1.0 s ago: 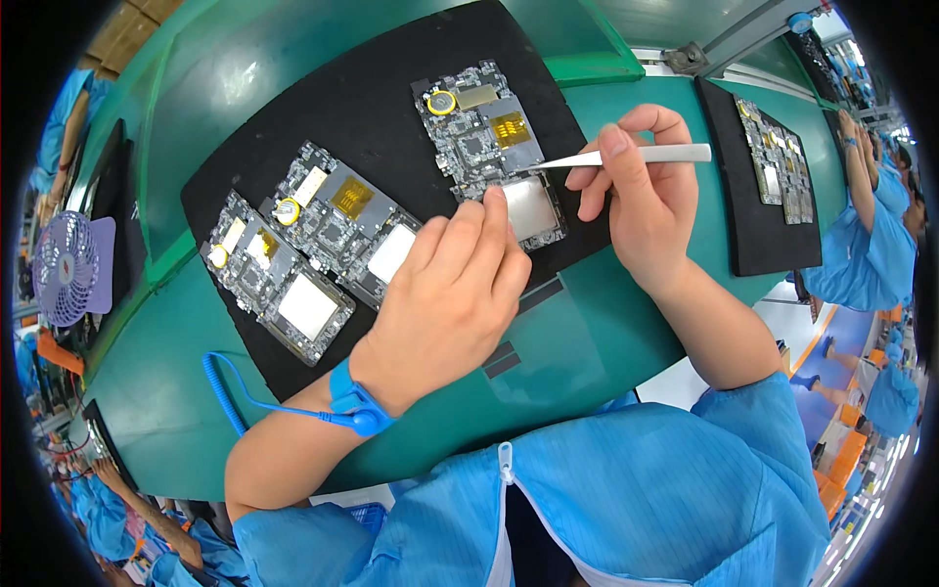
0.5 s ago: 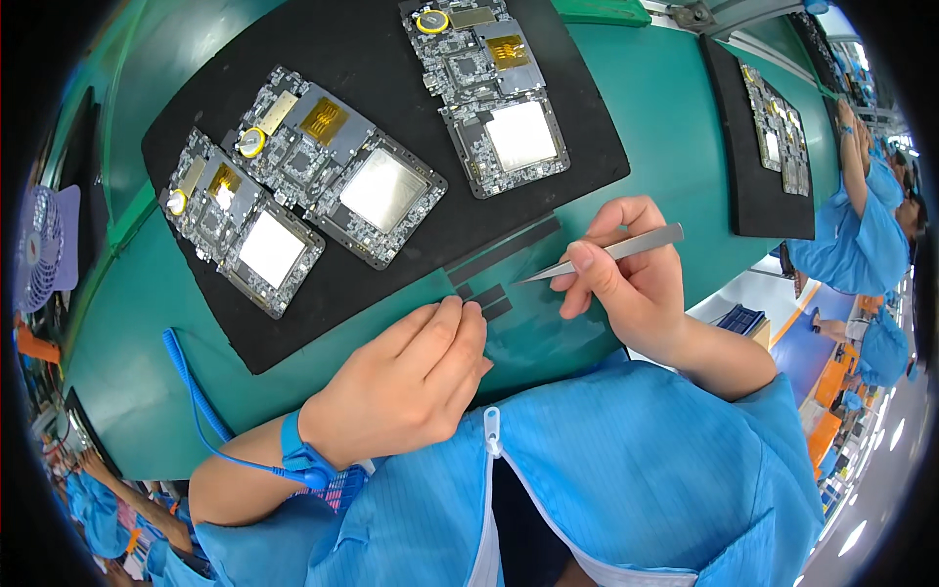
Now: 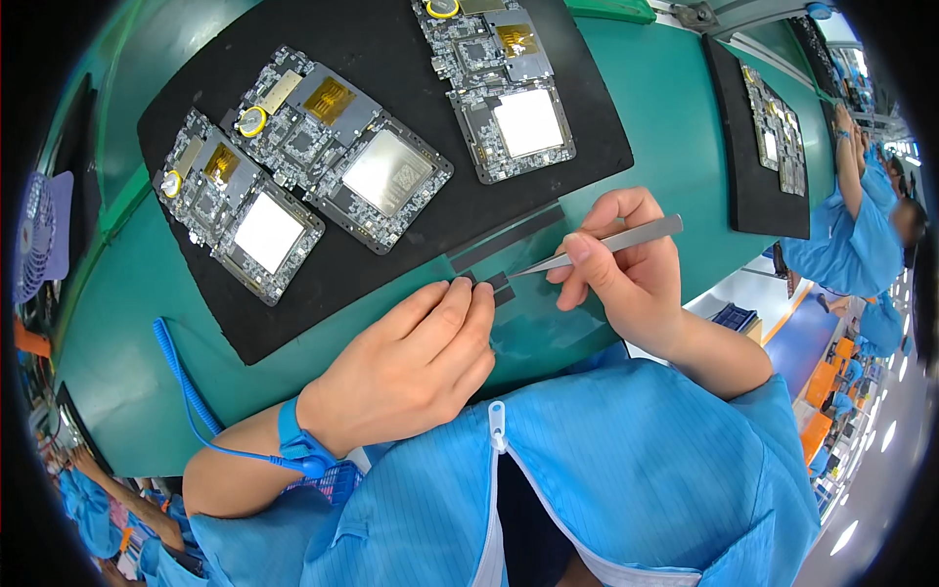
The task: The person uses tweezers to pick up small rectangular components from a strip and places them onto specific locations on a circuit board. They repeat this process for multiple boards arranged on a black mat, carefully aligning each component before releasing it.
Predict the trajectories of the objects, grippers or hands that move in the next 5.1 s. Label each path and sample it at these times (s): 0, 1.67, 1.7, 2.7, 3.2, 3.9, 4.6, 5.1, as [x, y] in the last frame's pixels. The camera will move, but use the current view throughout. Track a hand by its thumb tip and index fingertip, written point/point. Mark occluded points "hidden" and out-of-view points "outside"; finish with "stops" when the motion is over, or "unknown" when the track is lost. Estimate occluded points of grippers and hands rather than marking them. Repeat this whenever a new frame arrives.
metal tweezers: [602, 247] [435, 81] [435, 81] [476, 101] [447, 152] [602, 251] [592, 251] [316, 110]
small black rectangular pad: [497, 280] [347, 178] [348, 178] [340, 178] [336, 178] [336, 178] [336, 178] hidden
small black rectangular pad: [483, 290] [483, 290] [483, 290] [483, 290] [483, 290] [483, 290] [483, 291] [255, 226]
left hand: [468, 354]/[470, 327] [398, 259]/[387, 229] [399, 258]/[386, 229] [391, 254]/[377, 212] [397, 256]/[376, 221] [468, 348]/[478, 318] [470, 345]/[481, 318] [322, 304]/[288, 264]
right hand: [575, 241]/[584, 219] [405, 64]/[415, 59] [406, 64]/[416, 58] [420, 97]/[443, 65] [395, 170]/[405, 130] [581, 250]/[596, 220] [583, 242]/[594, 216] [286, 102]/[303, 84]

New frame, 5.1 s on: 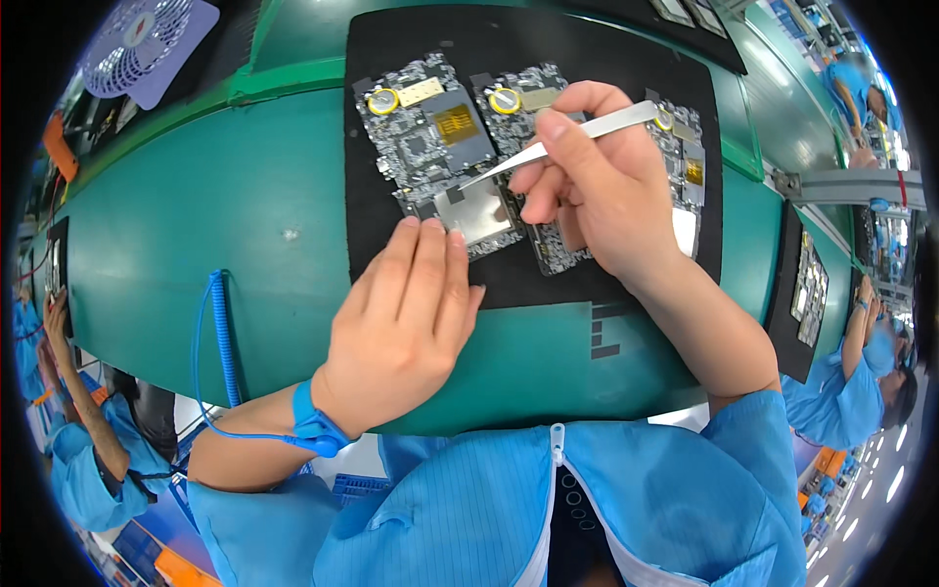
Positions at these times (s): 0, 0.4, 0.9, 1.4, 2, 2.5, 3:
metal tweezers: [562, 139] [539, 143] [536, 143] [547, 158] [561, 177] [533, 187] [539, 198]
right hand: [556, 120]/[552, 109] [522, 121]/[524, 114] [522, 122]/[523, 113] unknown

